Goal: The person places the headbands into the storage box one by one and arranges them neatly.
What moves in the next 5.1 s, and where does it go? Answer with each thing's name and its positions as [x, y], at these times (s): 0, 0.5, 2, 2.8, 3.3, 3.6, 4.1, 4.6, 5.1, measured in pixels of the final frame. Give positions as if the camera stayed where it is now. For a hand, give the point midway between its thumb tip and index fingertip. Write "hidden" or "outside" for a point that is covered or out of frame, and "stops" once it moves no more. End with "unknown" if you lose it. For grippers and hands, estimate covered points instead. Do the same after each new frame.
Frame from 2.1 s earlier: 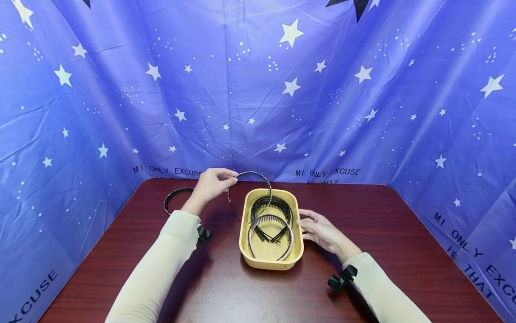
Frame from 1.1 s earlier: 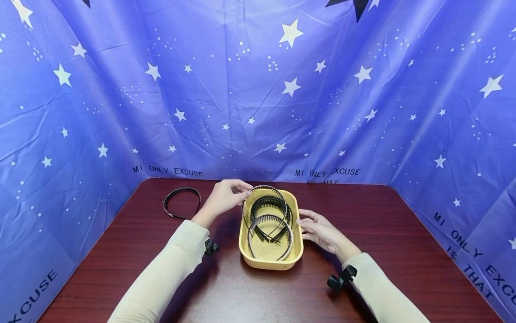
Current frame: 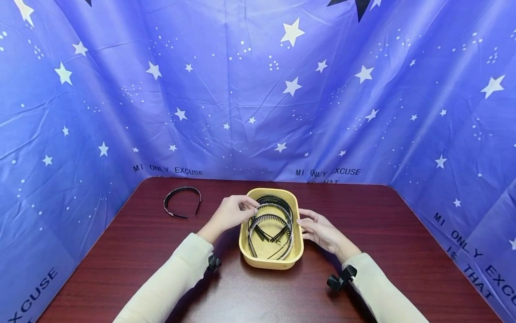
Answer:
left hand: [260, 210] [261, 213] [262, 217] [262, 217] [258, 211] [250, 204] [242, 198] [232, 192] [212, 183]

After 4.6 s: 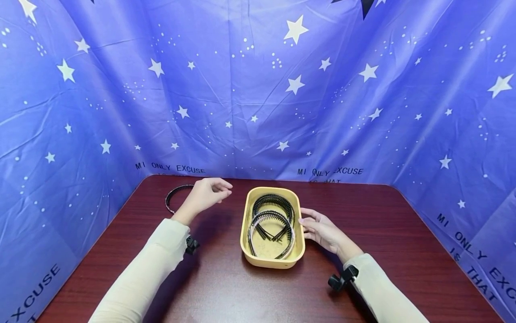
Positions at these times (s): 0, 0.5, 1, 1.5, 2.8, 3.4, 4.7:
left hand: [234, 191] [213, 182] [199, 179] [183, 181] [171, 199] stops

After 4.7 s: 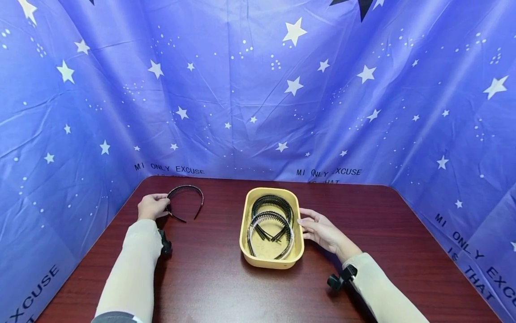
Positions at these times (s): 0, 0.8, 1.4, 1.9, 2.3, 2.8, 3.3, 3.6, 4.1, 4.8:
black toothed headband: [185, 187] [188, 180] [195, 173] [203, 168] [211, 167] [228, 168] [243, 173] [251, 178] [262, 188] [270, 203]
left hand: [170, 200] [172, 192] [178, 184] [187, 179] [194, 177] [213, 179] [228, 184] [236, 188] [247, 197] [257, 210]

